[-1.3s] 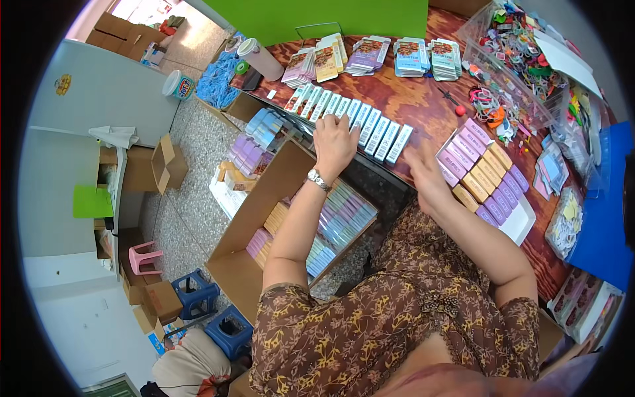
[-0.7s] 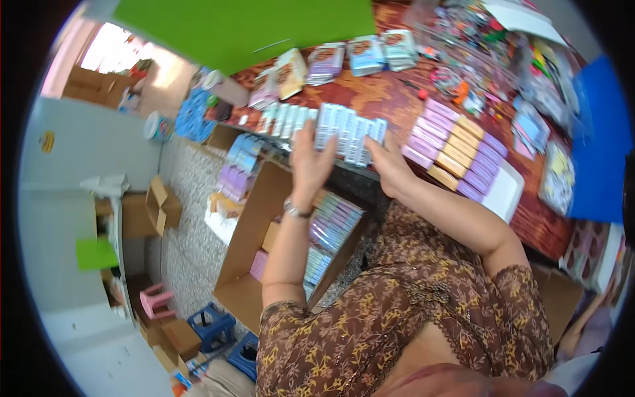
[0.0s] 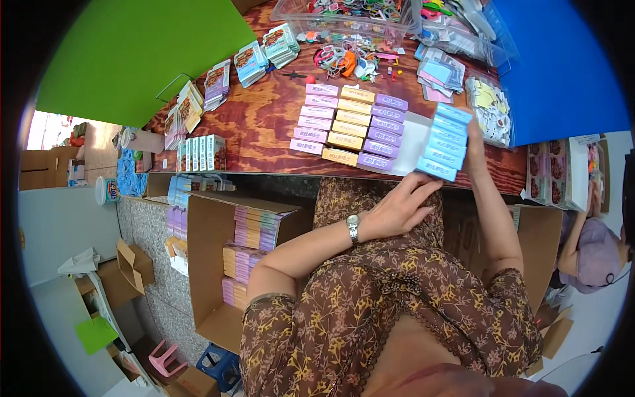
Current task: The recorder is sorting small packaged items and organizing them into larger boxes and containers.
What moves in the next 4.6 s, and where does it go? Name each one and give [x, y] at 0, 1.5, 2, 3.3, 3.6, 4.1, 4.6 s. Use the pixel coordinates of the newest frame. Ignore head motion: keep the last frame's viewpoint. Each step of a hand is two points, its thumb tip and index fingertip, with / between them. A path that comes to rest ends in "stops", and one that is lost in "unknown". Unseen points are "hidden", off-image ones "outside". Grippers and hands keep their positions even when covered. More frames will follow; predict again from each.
row of light blue boxes: [446, 142] [378, 117] stops
row of mint green boxes: [201, 154] [217, 150] [216, 148] [433, 136] [430, 133] [441, 136] [443, 134]
left hand: [429, 213]/[441, 185] [179, 147]/[184, 156] [192, 154]/[194, 148] [413, 189]/[429, 164] [412, 185]/[429, 167] [417, 186]/[428, 170] [441, 175]/[455, 153]
right hand: [469, 119]/[453, 111] [223, 134]/[229, 126] [210, 140]/[220, 143] [449, 120]/[440, 115] [441, 112]/[433, 107] [446, 127]/[445, 93] [449, 126]/[435, 96]

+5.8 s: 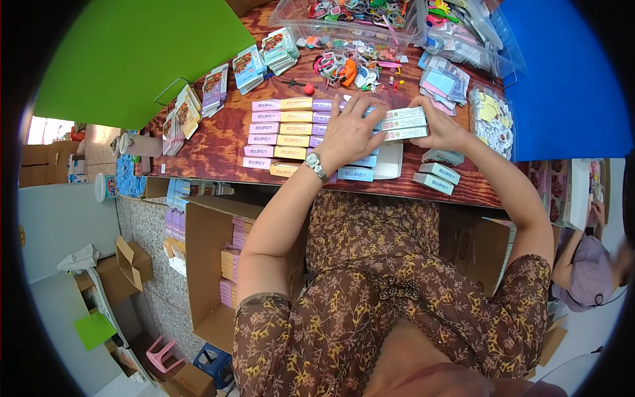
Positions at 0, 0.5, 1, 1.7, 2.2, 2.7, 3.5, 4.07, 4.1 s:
row of mint green boxes: [404, 123] [394, 127] [390, 129] [383, 125] [385, 119] [392, 119] [421, 163] [394, 151] [392, 151]
left hand: [383, 134]/[383, 108] [377, 137]/[380, 113] [377, 137]/[371, 106] [374, 137]/[365, 109] [378, 138]/[370, 99] [385, 158]/[381, 112] [370, 173]/[376, 134] [367, 173]/[378, 152] [367, 174]/[377, 153]
right hand: [414, 141]/[410, 108] [404, 140]/[398, 108] [400, 142]/[387, 99] [391, 126]/[383, 99] [390, 130]/[376, 95] [437, 191]/[437, 140] [424, 181]/[429, 150] [406, 170]/[403, 147] [407, 171]/[401, 148]

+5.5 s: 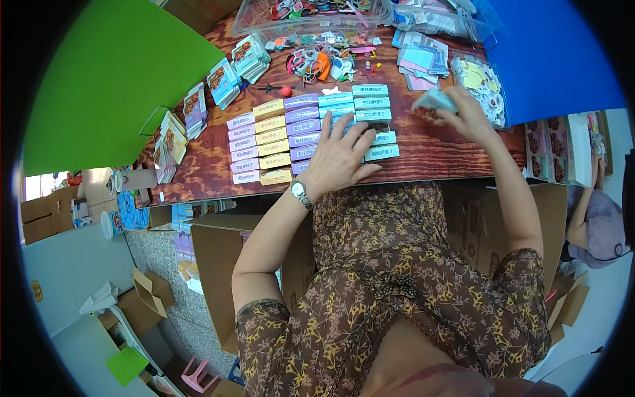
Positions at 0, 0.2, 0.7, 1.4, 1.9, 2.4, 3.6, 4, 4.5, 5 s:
row of mint green boxes: [376, 119] [376, 119] [375, 122] [381, 141] stops
left hand: [377, 166]/[373, 133] [375, 165]/[373, 135] [375, 164]/[369, 132] [367, 172]/[350, 120] [351, 175]/[325, 124] [319, 164]/[284, 131] [296, 157]/[258, 145] [289, 161]/[265, 142] [283, 168]/[262, 149] [282, 170]/[260, 153]
right hand: [442, 116]/[440, 84] [432, 114]/[434, 86] [388, 147]/[378, 118] [376, 97]/[369, 67] [312, 104]/[290, 75] [269, 124]/[246, 108] [310, 113]/[280, 94] [327, 92]/[300, 71] outside outside

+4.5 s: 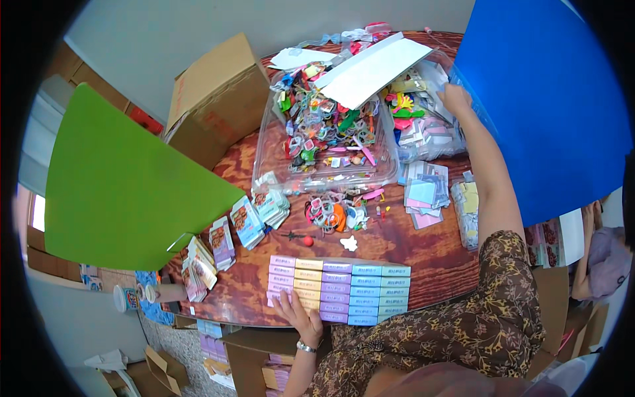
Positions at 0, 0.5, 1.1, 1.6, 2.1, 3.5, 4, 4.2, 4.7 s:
clear plastic bag: [437, 89] [438, 90] [464, 92] [404, 141] [360, 218] [149, 299] [225, 263] [229, 259] [223, 268]
left hand: [312, 309]/[292, 292] [311, 311]/[290, 294] [308, 301]/[288, 287] [376, 177]/[337, 133] [274, 213]/[288, 216] [119, 336]/[118, 337] [241, 292]/[237, 293] [235, 278]/[232, 278] [241, 303]/[233, 300]
right hand: [440, 92]/[445, 92] [444, 99]/[449, 99] [470, 55]/[478, 60] [437, 61]/[431, 91] [390, 110]/[399, 93] [185, 300]/[157, 279] [258, 258]/[246, 246] [253, 253]/[252, 243] [261, 272]/[247, 257]

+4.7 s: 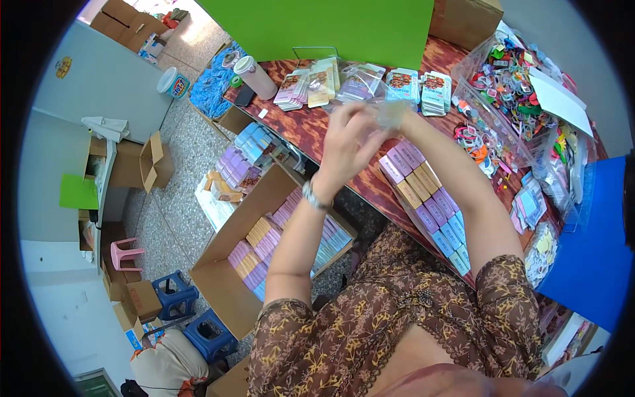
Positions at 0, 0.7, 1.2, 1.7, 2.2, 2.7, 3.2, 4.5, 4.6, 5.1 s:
white tray of pastel boxes: [433, 206] [433, 206] [433, 206] [433, 206] [445, 202] [444, 205] stops
clear plastic bag: [359, 97] [371, 110] [374, 109] [368, 118] [366, 118] [369, 120] [371, 121] [372, 114] [371, 113] [379, 118]
left hand: [378, 133]/[376, 124] [375, 135]/[364, 125] [365, 133]/[360, 127] [374, 167]/[369, 167] [377, 166]/[377, 161] [381, 170]/[384, 170] [380, 176]/[361, 168] [375, 150]/[383, 151] [374, 152]/[383, 152] [380, 167]/[382, 160]
right hand: [368, 135]/[365, 113] [386, 122]/[372, 115] [418, 102]/[413, 98] [420, 139]/[414, 135] [420, 137]/[413, 133] [425, 135]/[428, 140] [432, 143]/[431, 130] [421, 111]/[421, 104] [398, 117]/[400, 93] [453, 141]/[451, 136]

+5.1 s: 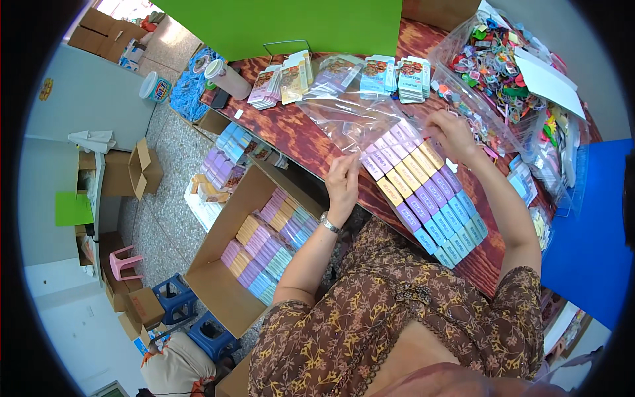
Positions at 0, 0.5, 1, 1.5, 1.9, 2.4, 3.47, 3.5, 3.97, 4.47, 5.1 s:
row of light blue boxes: [444, 221] [444, 221] [444, 221] [440, 227] [440, 222] [418, 221] [408, 221] stops
row of mint green boxes: [461, 242] [461, 242] [461, 242] [458, 246] [458, 243] [432, 249] [417, 252] stops
white tray of pastel boxes: [428, 196] [428, 196] [428, 196] [424, 197] [424, 192] [409, 187] [400, 192] stops
clear plastic bag: [352, 111] [357, 127] [353, 127] [356, 119] [354, 114] [358, 112] [360, 119] [360, 119] [368, 122] [369, 131] [373, 141]
left hand: [356, 162]/[358, 154] [373, 207]/[378, 201] [376, 184]/[353, 172] [381, 169]/[368, 151] [382, 179]/[372, 164] [363, 156]/[370, 140] [351, 172]/[355, 163] [351, 174]/[355, 166] [358, 177]/[356, 159] [349, 204]/[354, 200] [347, 208]/[353, 202]
right hand: [431, 129]/[429, 124] [441, 156]/[438, 153] [461, 177]/[455, 158] [447, 197]/[444, 164] [450, 188]/[446, 169] [431, 187]/[422, 180] [428, 169]/[427, 164] [428, 170]/[427, 165] [432, 175]/[428, 168] [439, 189]/[437, 185] [447, 195]/[443, 190]

